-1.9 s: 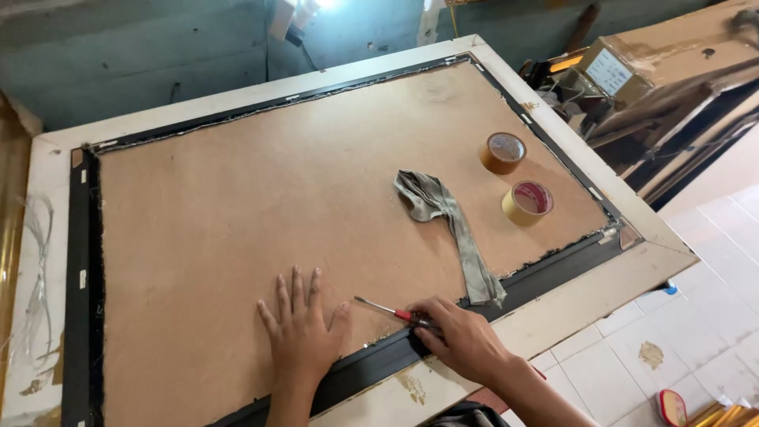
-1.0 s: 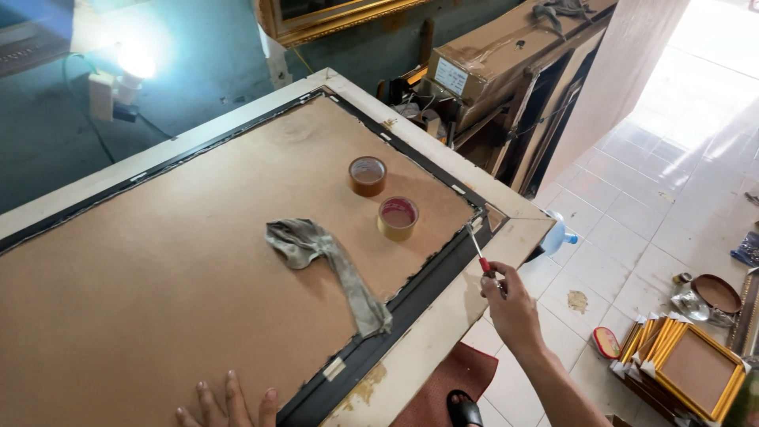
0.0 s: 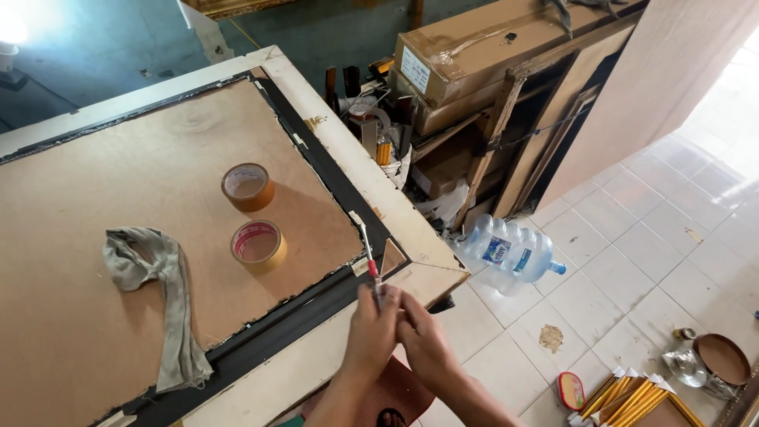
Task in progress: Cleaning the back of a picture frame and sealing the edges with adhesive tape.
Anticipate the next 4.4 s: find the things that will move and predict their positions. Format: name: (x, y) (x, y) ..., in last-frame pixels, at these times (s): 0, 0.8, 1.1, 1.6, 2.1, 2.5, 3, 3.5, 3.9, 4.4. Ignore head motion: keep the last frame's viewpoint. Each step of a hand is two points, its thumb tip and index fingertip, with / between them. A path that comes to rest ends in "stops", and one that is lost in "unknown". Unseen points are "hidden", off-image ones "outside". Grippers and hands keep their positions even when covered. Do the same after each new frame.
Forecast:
red and gray screwdriver: (374, 269) (348, 273) stops
left hand: (394, 291)/(394, 299) (356, 293)/(353, 303) stops
right hand: (407, 300)/(403, 285) (435, 257)/(434, 259) (431, 265)/(433, 264) (436, 253)/(431, 254) (429, 265)/(433, 265) (427, 260)/(431, 252) (425, 265)/(430, 258) (425, 266)/(429, 258) (425, 261)/(432, 261) (466, 223)/(458, 236)

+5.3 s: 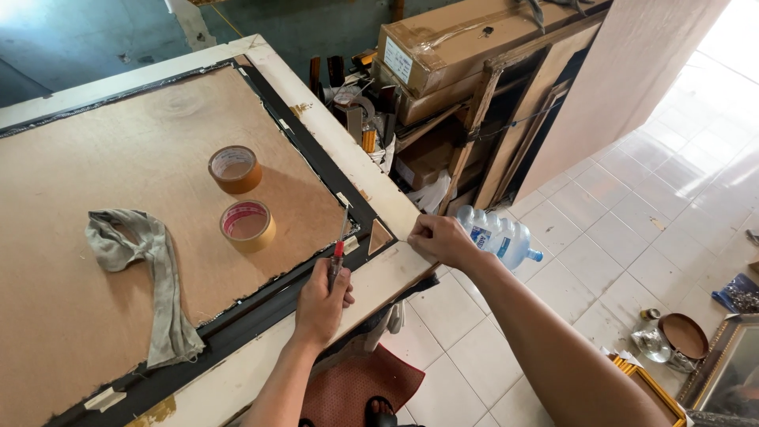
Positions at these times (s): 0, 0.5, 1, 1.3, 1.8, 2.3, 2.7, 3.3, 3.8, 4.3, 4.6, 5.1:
red and gray screwdriver: (339, 249) (338, 250) (339, 251) (338, 260) (248, 331) outside outside outside outside outside outside outside
left hand: (342, 268)/(346, 276) (346, 269)/(343, 281) (346, 269)/(345, 279) (344, 282)/(342, 288) (227, 393)/(238, 367) outside outside outside outside outside outside outside
right hand: (410, 240)/(415, 237) (419, 219)/(417, 224) (419, 219)/(428, 239) (393, 253)/(374, 253) (257, 347)/(243, 346) outside outside outside outside outside outside outside

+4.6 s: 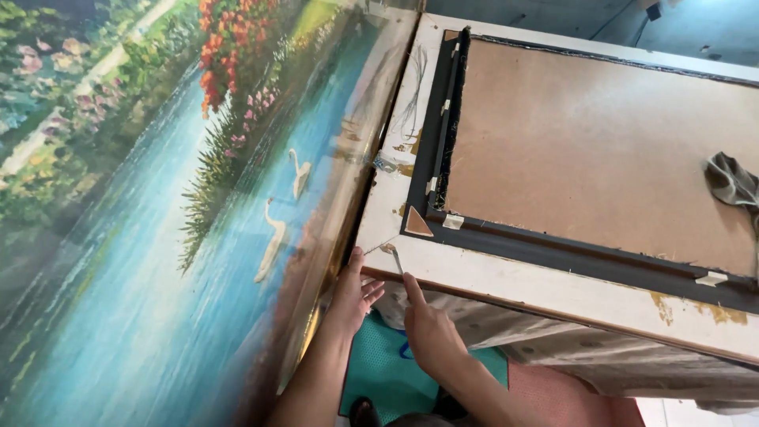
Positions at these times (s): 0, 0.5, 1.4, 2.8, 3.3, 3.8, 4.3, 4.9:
red and gray screwdriver: (404, 279) (404, 278) (391, 267) (400, 222) (396, 213) (400, 225) (401, 220) (390, 228)
right hand: (410, 312)/(410, 274) (405, 304)/(406, 271) (393, 279)/(392, 256) (402, 249)/(403, 227) (396, 244)/(398, 224) (401, 253)/(403, 237) (399, 248)/(405, 234) (398, 246)/(401, 235)

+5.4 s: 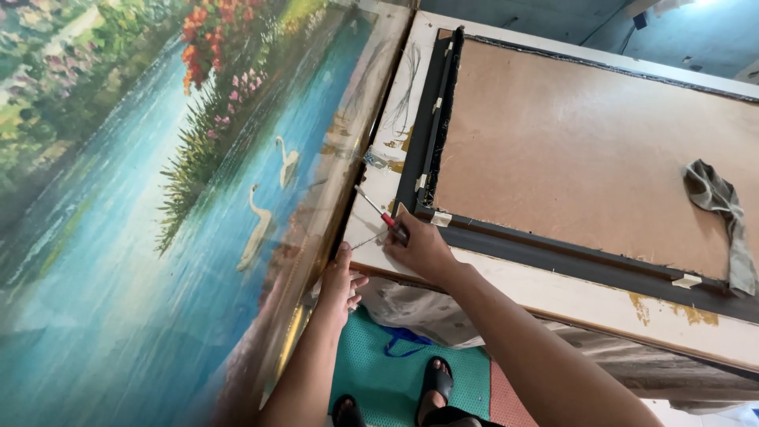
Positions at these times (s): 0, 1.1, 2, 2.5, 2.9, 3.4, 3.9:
red and gray screwdriver: (388, 219) (377, 219) (385, 217) (403, 212) (451, 208) (374, 214) (378, 225)
right hand: (384, 249)/(390, 231) (380, 241)/(384, 226) (386, 245)/(392, 225) (393, 237)/(399, 225) (423, 223)/(433, 221) (375, 242)/(379, 227) (379, 251)/(385, 239)

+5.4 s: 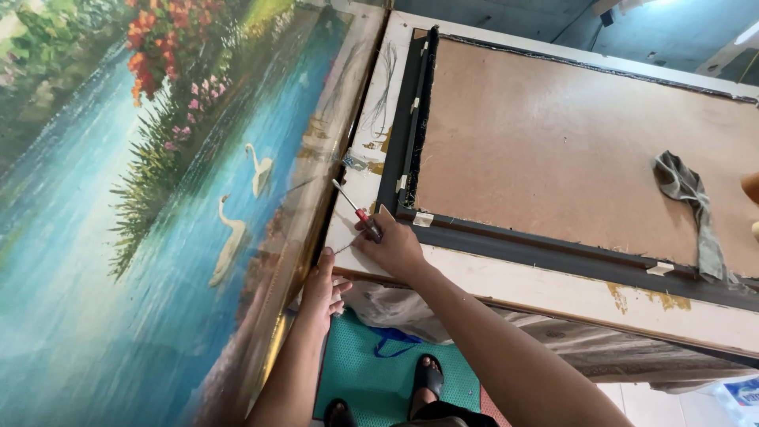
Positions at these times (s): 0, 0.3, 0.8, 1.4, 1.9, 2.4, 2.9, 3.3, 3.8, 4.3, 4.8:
red and gray screwdriver: (362, 216) (358, 222) (360, 219) (358, 222) (371, 212) (470, 233) (489, 242) (522, 235) (550, 270) (610, 222) (632, 188)
left hand: (328, 244)/(329, 264) (327, 244)/(329, 264) (327, 245)/(330, 265) (328, 245)/(330, 265) (327, 245)/(329, 264) (368, 265)/(308, 259) (439, 290)/(399, 243) (458, 261)/(434, 218) (508, 342)/(505, 340) (565, 256)/(568, 300) (598, 224)/(610, 266)
right hand: (359, 242)/(360, 229) (354, 254)/(361, 234) (358, 250)/(362, 235) (355, 251)/(362, 235) (368, 236)/(370, 226) (472, 235)/(460, 242) (486, 244)/(477, 251) (519, 234)/(510, 242) (549, 277)/(540, 280) (615, 249)/(619, 228) (697, 190)/(713, 179)

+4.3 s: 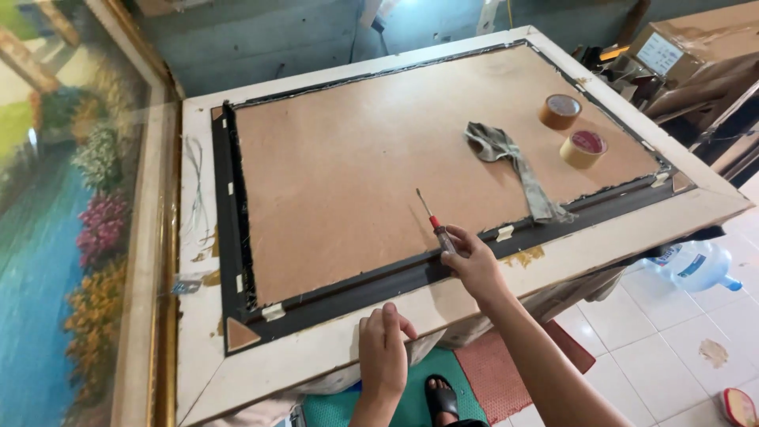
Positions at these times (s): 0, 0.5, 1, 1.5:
red and gray screwdriver: (436, 225) (446, 181) stops
gray-green cloth rag: (512, 161) (512, 161) (524, 156) (505, 214)
left hand: (384, 305)/(414, 339) (419, 240)/(452, 269) (501, 185)/(476, 162) (492, 196)/(493, 187)
right hand: (444, 255)/(444, 229) (492, 160)/(500, 144) (558, 139)/(544, 142) (549, 204)/(557, 182)

